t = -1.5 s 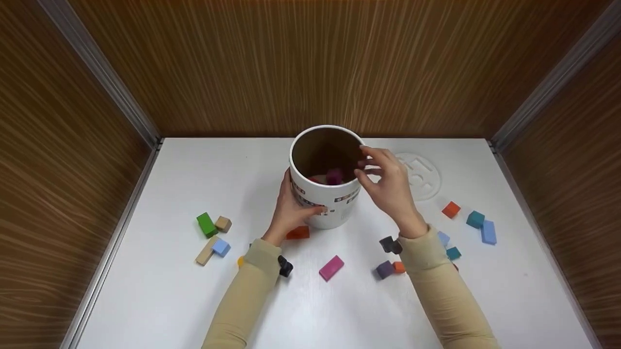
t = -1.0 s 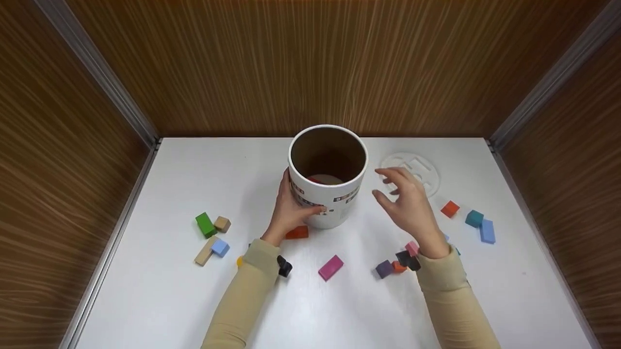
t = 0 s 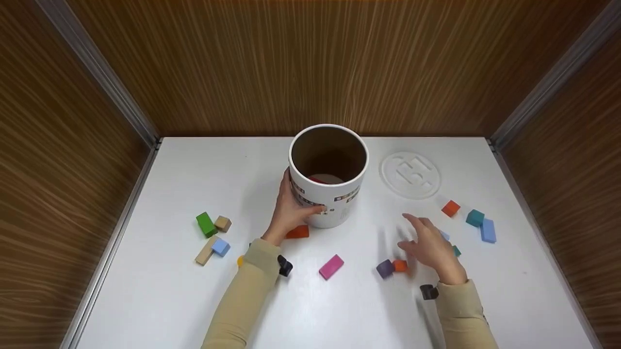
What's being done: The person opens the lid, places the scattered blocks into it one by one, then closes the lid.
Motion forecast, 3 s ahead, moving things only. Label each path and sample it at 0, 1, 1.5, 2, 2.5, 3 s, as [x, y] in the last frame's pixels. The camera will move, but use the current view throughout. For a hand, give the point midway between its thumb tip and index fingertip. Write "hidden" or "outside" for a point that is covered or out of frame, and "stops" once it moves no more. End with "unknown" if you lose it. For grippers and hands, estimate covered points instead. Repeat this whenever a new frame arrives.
pink cube block: hidden [409, 249] [408, 247] [401, 228] [383, 190] [362, 169]
right hand: [407, 227] [407, 250] [408, 248] [401, 224] [384, 186] [365, 164]

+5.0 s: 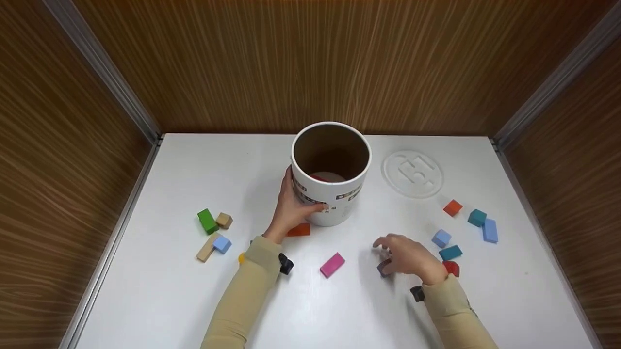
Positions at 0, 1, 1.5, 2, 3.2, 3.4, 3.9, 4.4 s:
dark purple block: [383, 268] [383, 262] [380, 252] [373, 214] hidden hidden hidden hidden
right hand: [382, 257] [382, 262] [380, 253] [375, 215] [374, 164] [366, 174] [354, 179] [351, 181]

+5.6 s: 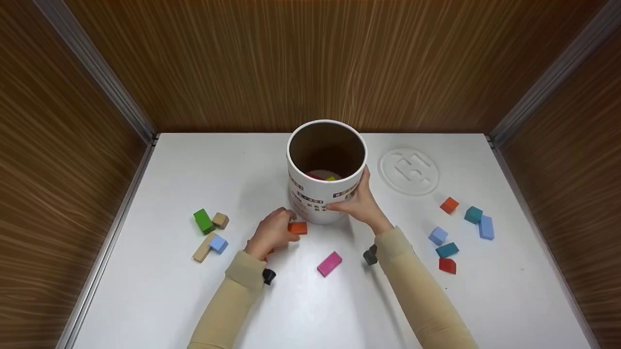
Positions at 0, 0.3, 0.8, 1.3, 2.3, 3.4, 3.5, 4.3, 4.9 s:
long orange block: [297, 228] [297, 229] [296, 229] [292, 224] [286, 168] [322, 175] stops
left hand: [303, 227] [298, 229] [295, 227] [296, 224] [289, 170] [252, 176] [247, 181] [228, 214] [229, 215]

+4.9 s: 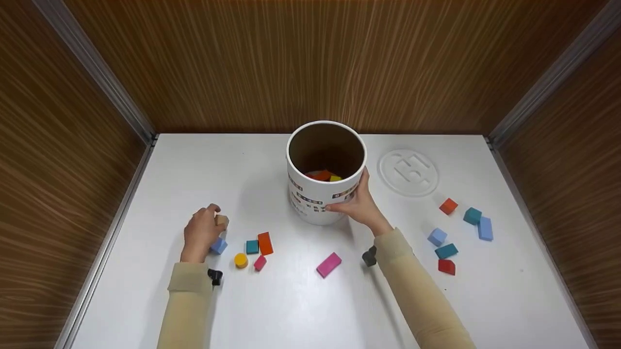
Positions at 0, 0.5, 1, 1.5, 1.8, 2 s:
natural wood cube: [221, 221] [224, 217] [242, 196] [280, 170] [303, 163] [308, 160]
left hand: [228, 216] [231, 212] [249, 193] [287, 170] [307, 161] [312, 157]

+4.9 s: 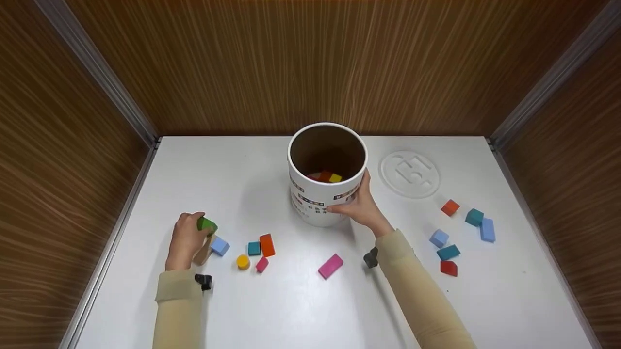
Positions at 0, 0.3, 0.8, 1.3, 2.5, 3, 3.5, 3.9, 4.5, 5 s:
green rectangular block: [207, 226] [207, 214] [233, 195] [279, 175] hidden hidden hidden hidden hidden hidden
light blue cube: [220, 246] [220, 246] [220, 246] [220, 246] [220, 246] [220, 246] [220, 246] [222, 246] [224, 242] [236, 223]
left hand: [213, 217] [214, 209] [242, 190] [290, 174] [284, 176] [241, 206] [223, 231] [228, 239] [231, 236] [244, 218]

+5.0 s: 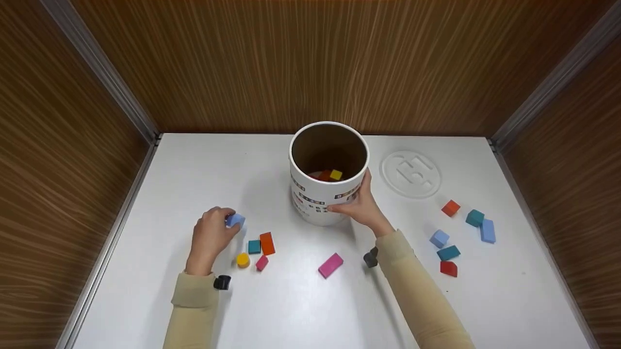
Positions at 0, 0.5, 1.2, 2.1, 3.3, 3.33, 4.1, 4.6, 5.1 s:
light blue cube: [236, 221] [261, 182] [299, 158] hidden hidden hidden hidden hidden hidden
long natural wood block: [208, 244] [208, 244] [208, 244] [208, 244] [208, 244] [208, 244] [212, 241] [212, 241] [213, 226]
left hand: [244, 216] [266, 182] [301, 158] [286, 177] [222, 234] [222, 234] [216, 240] [215, 240] [218, 224]

